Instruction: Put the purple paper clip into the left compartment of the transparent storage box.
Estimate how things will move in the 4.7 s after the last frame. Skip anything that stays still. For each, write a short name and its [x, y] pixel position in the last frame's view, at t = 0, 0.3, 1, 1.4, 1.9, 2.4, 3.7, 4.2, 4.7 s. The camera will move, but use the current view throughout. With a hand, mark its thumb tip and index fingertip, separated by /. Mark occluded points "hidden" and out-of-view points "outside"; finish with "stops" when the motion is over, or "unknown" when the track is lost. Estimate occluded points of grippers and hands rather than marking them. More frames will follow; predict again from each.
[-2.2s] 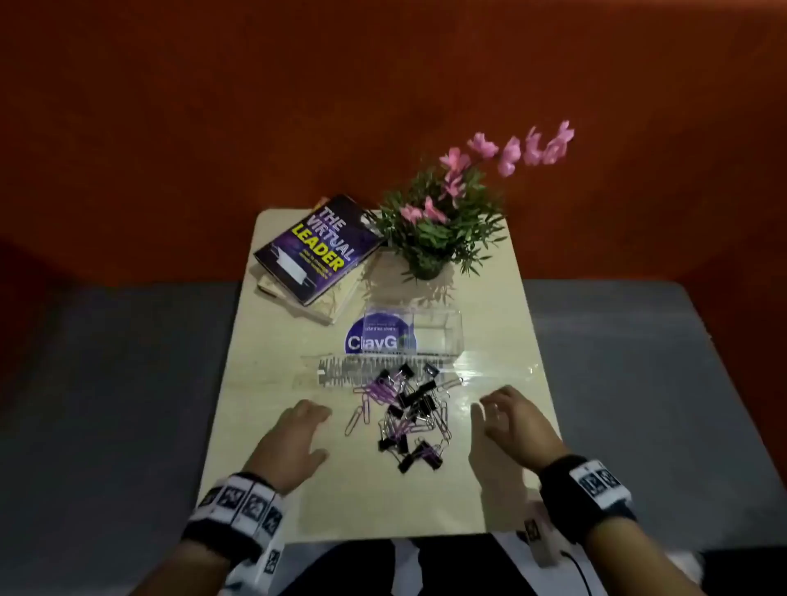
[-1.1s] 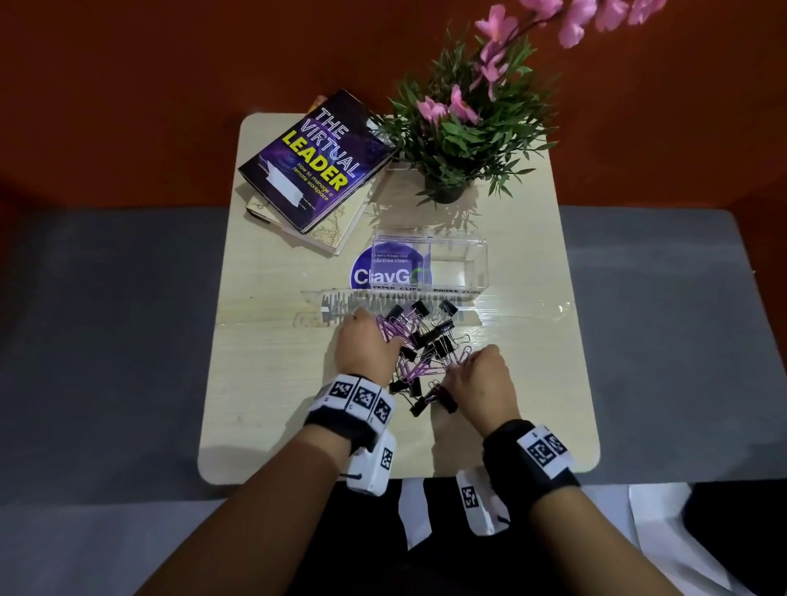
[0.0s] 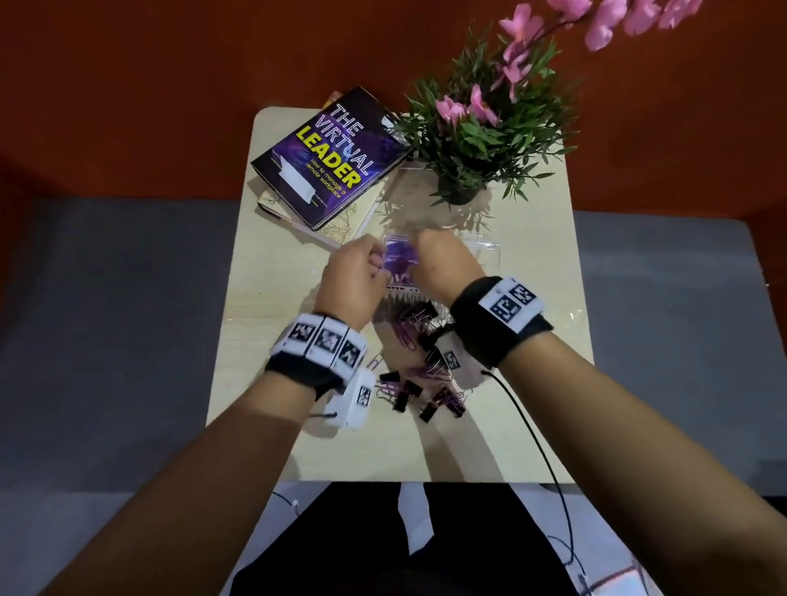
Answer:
bunch of purple paper clips: hidden hidden hidden hidden hidden [425, 374] [421, 356] [398, 331] [436, 338]
purple paper clip: hidden hidden hidden hidden hidden hidden [453, 382] [474, 364] [495, 346]
left hand: [380, 273]/[386, 255] [382, 361]/[375, 362] [394, 387]/[391, 379] [371, 353]/[367, 358] [403, 346]/[405, 337] [384, 308]/[387, 314] [414, 355]/[416, 358] [394, 349]/[416, 333] [445, 351]/[442, 344]
right hand: [420, 264]/[412, 257] [407, 337]/[416, 342] [432, 315]/[436, 322] [451, 336]/[442, 307] [416, 319]/[423, 323] [480, 321]/[480, 320] [462, 387]/[470, 391] [449, 383]/[453, 382] [493, 345]/[490, 342]

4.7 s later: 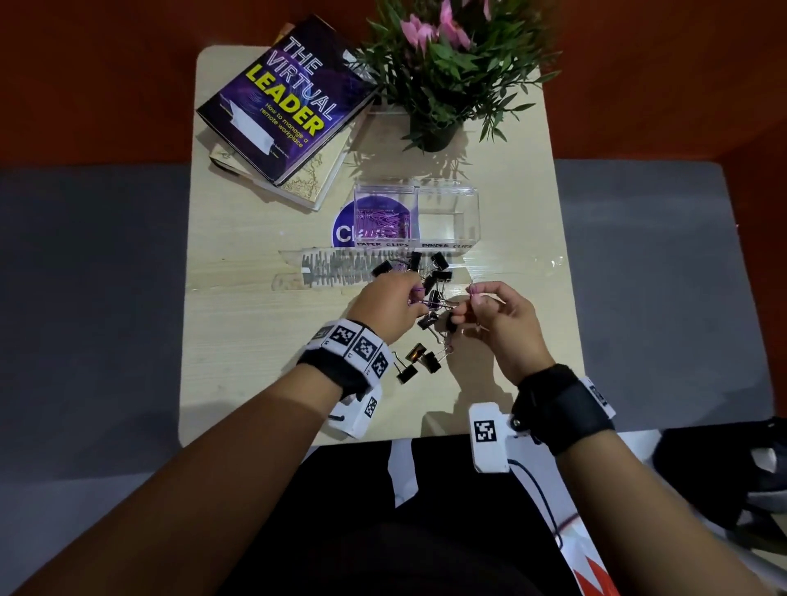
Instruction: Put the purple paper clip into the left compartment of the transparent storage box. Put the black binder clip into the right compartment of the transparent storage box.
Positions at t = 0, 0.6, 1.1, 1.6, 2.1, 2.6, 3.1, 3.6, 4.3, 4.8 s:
black binder clip: [381, 331] [381, 331] [381, 331] [381, 331] [381, 331] [383, 335] [405, 301] [414, 303] [379, 290] hidden
left hand: [426, 308]/[422, 300] [383, 210]/[382, 184] [401, 269]/[386, 264] [380, 272]/[379, 281] [388, 330]/[382, 290] [393, 347]/[392, 336] [403, 313]/[409, 298] [413, 312]/[417, 295] [380, 297]/[376, 272] [386, 359]/[383, 295]
right hand: [475, 297]/[471, 294] [415, 239]/[410, 244] [410, 295]/[424, 293] [422, 301]/[425, 295] [447, 251]/[433, 246] [424, 370]/[418, 328] [443, 323]/[446, 319] [420, 318]/[422, 319] [433, 283]/[435, 277] [391, 344]/[384, 309]

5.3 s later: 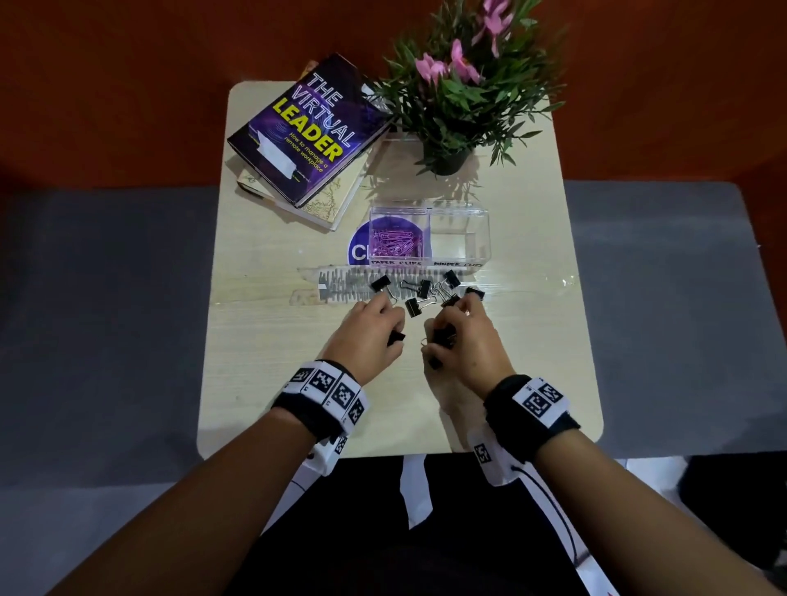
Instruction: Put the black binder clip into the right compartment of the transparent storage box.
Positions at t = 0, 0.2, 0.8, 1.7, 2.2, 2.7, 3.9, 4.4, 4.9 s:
black binder clip: [395, 337] [400, 325] [418, 284] hidden hidden hidden hidden hidden hidden
bunch of black binder clips: [444, 335] [454, 324] [446, 240] stops
black binder clip: hidden hidden hidden hidden hidden [455, 311] [455, 311] [455, 311] [472, 290]
black binder clip: hidden hidden hidden hidden hidden [438, 318] [438, 318] [445, 326] [456, 310]
black binder clip: hidden hidden hidden hidden hidden [450, 339] [450, 339] [447, 341] [487, 348]
left hand: [399, 344]/[395, 334] [392, 336]/[395, 334] [428, 293]/[432, 288] [421, 349]/[419, 279] [415, 326]/[405, 319] [432, 280]/[428, 282] [380, 313]/[396, 297] [431, 327]/[420, 307] [420, 326]/[408, 307]
right hand: [428, 350]/[437, 334] [435, 340]/[447, 327] [492, 272]/[477, 260] [433, 360]/[441, 307] [451, 329]/[452, 323] [468, 263]/[477, 266] [490, 326]/[477, 324] [442, 350]/[445, 337] [474, 310]/[479, 315]

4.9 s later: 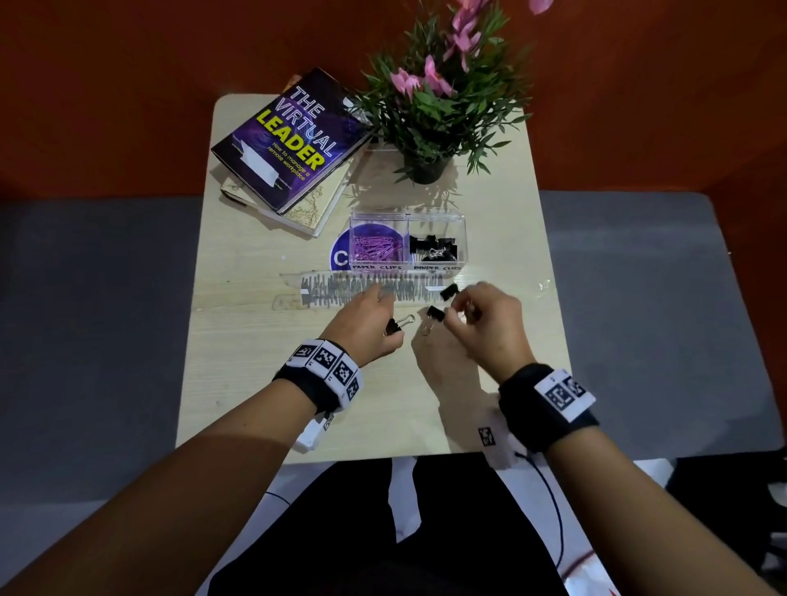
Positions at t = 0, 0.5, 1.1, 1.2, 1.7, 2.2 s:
black binder clip: [465, 349] [508, 355] [509, 356] [509, 352] [441, 229] hidden
black binder clip: [393, 326] [390, 317] [384, 339] [382, 338] [414, 221] hidden
left hand: [400, 330]/[388, 311] [383, 319]/[386, 307] [377, 341]/[382, 339] [366, 343]/[379, 338] [414, 226]/[413, 222] [400, 292]/[402, 282]
right hand: [451, 312]/[456, 317] [492, 291]/[486, 275] [507, 363]/[498, 355] [504, 352]/[500, 359] [437, 241]/[431, 226] [437, 335]/[419, 326]

